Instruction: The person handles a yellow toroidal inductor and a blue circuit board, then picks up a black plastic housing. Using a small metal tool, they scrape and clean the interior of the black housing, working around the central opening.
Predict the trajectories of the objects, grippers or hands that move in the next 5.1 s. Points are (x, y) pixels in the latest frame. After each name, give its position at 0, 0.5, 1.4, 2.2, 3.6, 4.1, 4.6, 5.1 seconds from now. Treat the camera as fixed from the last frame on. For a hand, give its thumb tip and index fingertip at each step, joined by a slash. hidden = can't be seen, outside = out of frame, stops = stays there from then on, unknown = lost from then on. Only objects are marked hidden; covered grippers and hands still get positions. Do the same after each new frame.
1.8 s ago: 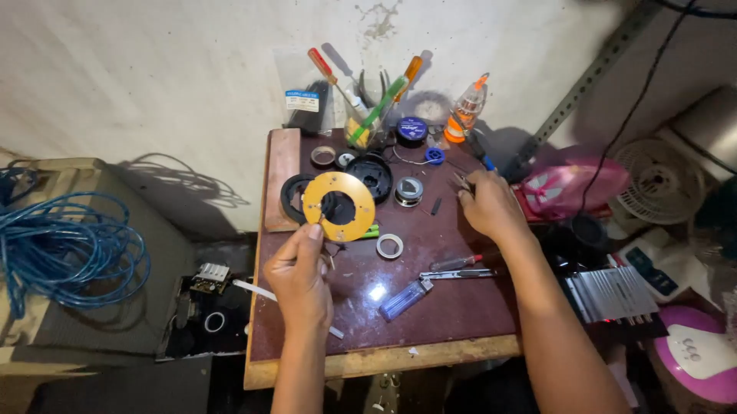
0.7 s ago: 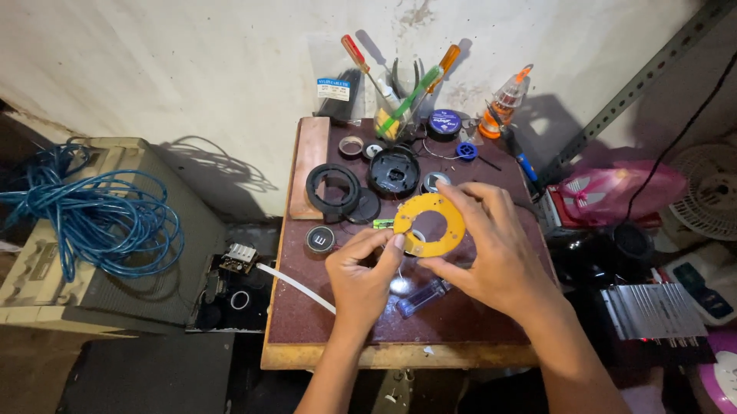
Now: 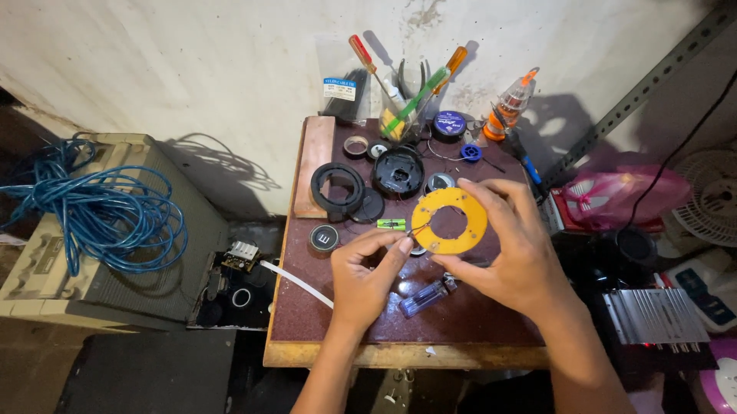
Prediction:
ring-shaped circuit board, yellow and blue: (449, 222) (444, 222) (435, 225) (467, 205) (472, 208) (450, 224) (458, 228) (431, 240)
left hand: (408, 241)/(411, 239) (386, 234)/(386, 221) (406, 242)/(407, 240) (404, 277)/(409, 260) (387, 238)/(383, 212) (393, 248)/(377, 221) (388, 240)/(399, 250) (389, 235)/(395, 253)
right hand: (438, 255)/(466, 183) (437, 254)/(458, 187) (444, 235)/(435, 200) (506, 216)/(456, 183) (509, 223)/(459, 176) (480, 243)/(441, 191) (476, 267)/(464, 185) (445, 282)/(438, 198)

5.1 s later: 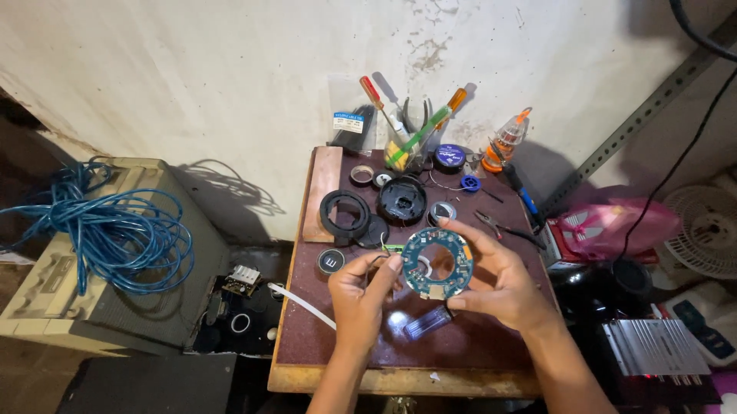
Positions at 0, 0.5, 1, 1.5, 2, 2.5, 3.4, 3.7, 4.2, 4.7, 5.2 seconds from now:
ring-shaped circuit board, yellow and blue: (436, 263) (423, 257) (428, 259) (446, 244) (451, 242) (449, 242) (453, 239) (435, 251) (464, 239) (483, 243) (455, 257)
left hand: (397, 258)/(402, 275) (387, 250)/(390, 257) (392, 255)/(394, 257) (379, 262)/(371, 261) (419, 272)/(411, 241) (385, 262)/(382, 239) (381, 254)/(382, 242) (378, 257)/(382, 249) (358, 269)/(364, 261) (374, 277)/(377, 269) (414, 268)/(408, 236)
right hand: (451, 304)/(443, 224) (426, 296)/(437, 222) (423, 298)/(433, 223) (437, 277)/(458, 211) (443, 275)/(464, 210) (441, 270)/(466, 211) (444, 272)/(466, 210) (425, 285)/(449, 221) (450, 276)/(485, 216) (458, 268)/(514, 224) (435, 291)/(481, 231)

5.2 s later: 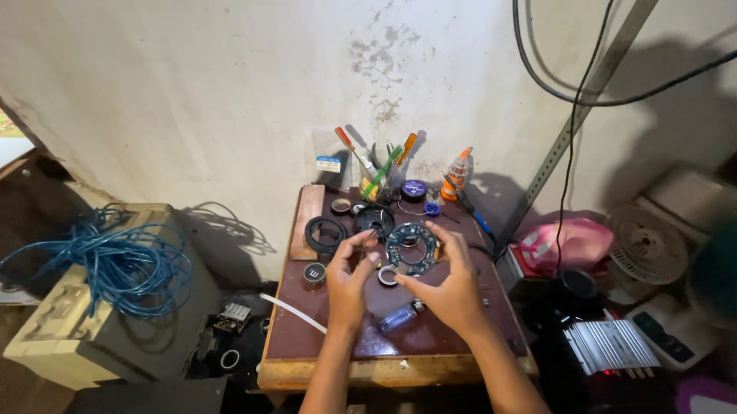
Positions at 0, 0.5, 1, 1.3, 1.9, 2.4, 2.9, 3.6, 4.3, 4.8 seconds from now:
ring-shaped circuit board, yellow and blue: (412, 248) (415, 256) (416, 265) (411, 264) (409, 264) (410, 262) (410, 262) (381, 251) (379, 253) (397, 265)
left hand: (378, 256)/(373, 233) (390, 276)/(391, 221) (422, 293)/(414, 234) (409, 279)/(414, 233) (399, 277)/(418, 235) (401, 280)/(417, 233) (397, 274)/(416, 233) (348, 254)/(393, 243) (344, 251)/(397, 233) (365, 259)/(415, 242)
right hand: (399, 279)/(429, 225) (405, 291)/(423, 231) (410, 298)/(418, 249) (409, 300)/(414, 249) (414, 293)/(421, 249) (416, 293)/(422, 249) (418, 288)/(423, 248) (426, 285)/(424, 254) (428, 283)/(424, 259) (465, 249)/(462, 248)

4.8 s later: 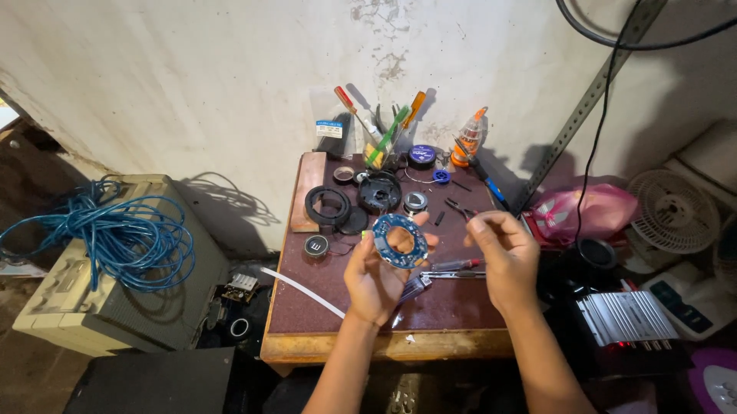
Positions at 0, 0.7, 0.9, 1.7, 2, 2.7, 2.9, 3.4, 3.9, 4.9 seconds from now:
ring-shaped circuit board, yellow and blue: (400, 240) (418, 231) (416, 231) (426, 235) (444, 225) (448, 218) (446, 218) (445, 220) (447, 224) (452, 223)
left hand: (365, 234)/(419, 215) (440, 255)/(394, 201) (444, 258)/(380, 197) (444, 266)/(395, 196) (455, 269)/(406, 201) (472, 277)/(456, 225) (471, 277)/(455, 225) (473, 279)/(454, 222) (452, 266)/(413, 205) (443, 262)/(387, 205)
right hand: (474, 222)/(471, 222) (466, 223)/(464, 209) (449, 237)/(447, 208) (438, 266)/(447, 204) (466, 238)/(443, 209) (472, 221)/(438, 206) (470, 229)/(443, 211) (467, 226)/(436, 208) (475, 226)/(445, 214) (484, 226)/(450, 213)

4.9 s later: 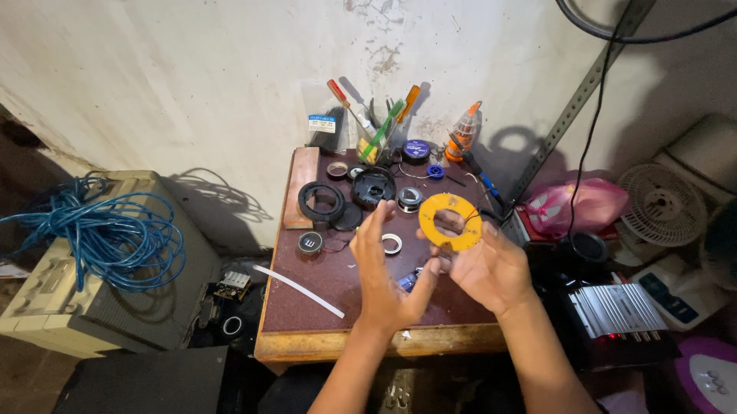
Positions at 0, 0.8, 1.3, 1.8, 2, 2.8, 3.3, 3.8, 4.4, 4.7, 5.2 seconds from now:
ring-shaped circuit board, yellow and blue: (450, 222) (444, 232) (468, 207) (483, 205) (447, 226) (407, 211) stops
black plastic ring: (321, 201) (321, 201) (321, 201) (321, 201) (321, 201) (313, 192) (341, 158) (358, 172) (359, 154) (370, 159) (391, 144)
round black plastic housing: (373, 187) (373, 187) (373, 187) (373, 187) (373, 187) (373, 187) (373, 187) (373, 187) (355, 165) (366, 171) (385, 157)
left hand: (439, 260)/(382, 204) (274, 237)/(245, 220) (279, 234)/(249, 221) (277, 233)/(248, 221) (260, 234)/(234, 222) (228, 234)/(223, 222) (272, 220)/(268, 212) (291, 216)/(284, 207) (327, 206)/(317, 189) (376, 229)/(374, 219) (391, 231)/(385, 234)
right hand: (480, 223)/(446, 210) (434, 249)/(476, 214) (458, 225)/(503, 194) (466, 228)/(512, 188) (439, 247)/(476, 202) (322, 222)/(323, 174) (334, 183)/(358, 142) (351, 197)/(380, 156) (359, 188)/(368, 140) (365, 192)/(377, 147) (373, 172)/(401, 134)

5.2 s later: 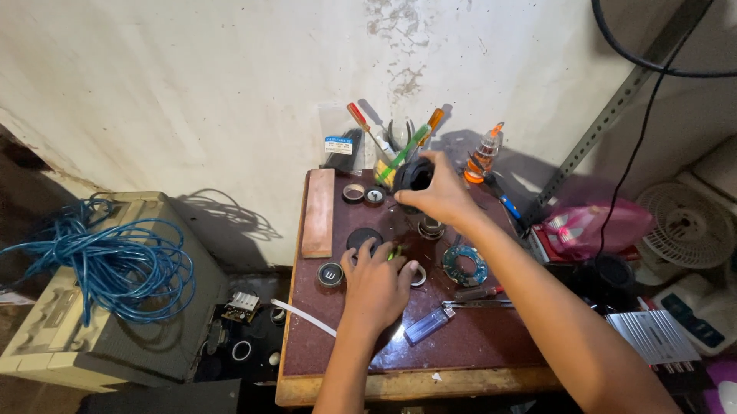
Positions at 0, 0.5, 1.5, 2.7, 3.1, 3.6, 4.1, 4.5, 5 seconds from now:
black plastic ring: (419, 177) (409, 212) (488, 227) (471, 239) (439, 242) (383, 311) (393, 314) stops
round black plastic housing: (407, 184) (390, 214) (386, 269) (377, 273) (354, 271) (288, 268) (313, 266) (353, 273) (361, 274)
small screwdriver with clear and red handle: (484, 292) (484, 292) (484, 292) (484, 292) (484, 292) (484, 292) (484, 292) (484, 292) (509, 288)
left hand: (415, 263)/(406, 264) (357, 231)/(369, 206) (337, 245)/(407, 229) (331, 251)/(398, 227) (304, 255)/(372, 222) (234, 269)/(291, 221) (259, 264)/(311, 224) (291, 261)/(361, 226) (311, 260)/(382, 235)
right hand: (395, 200)/(421, 158) (391, 246)/(392, 180) (528, 196)/(440, 213) (508, 267)/(453, 208) (448, 270)/(442, 215) (386, 345)/(372, 285) (493, 280)/(487, 278) (516, 292)/(516, 295) (544, 278)/(543, 276)

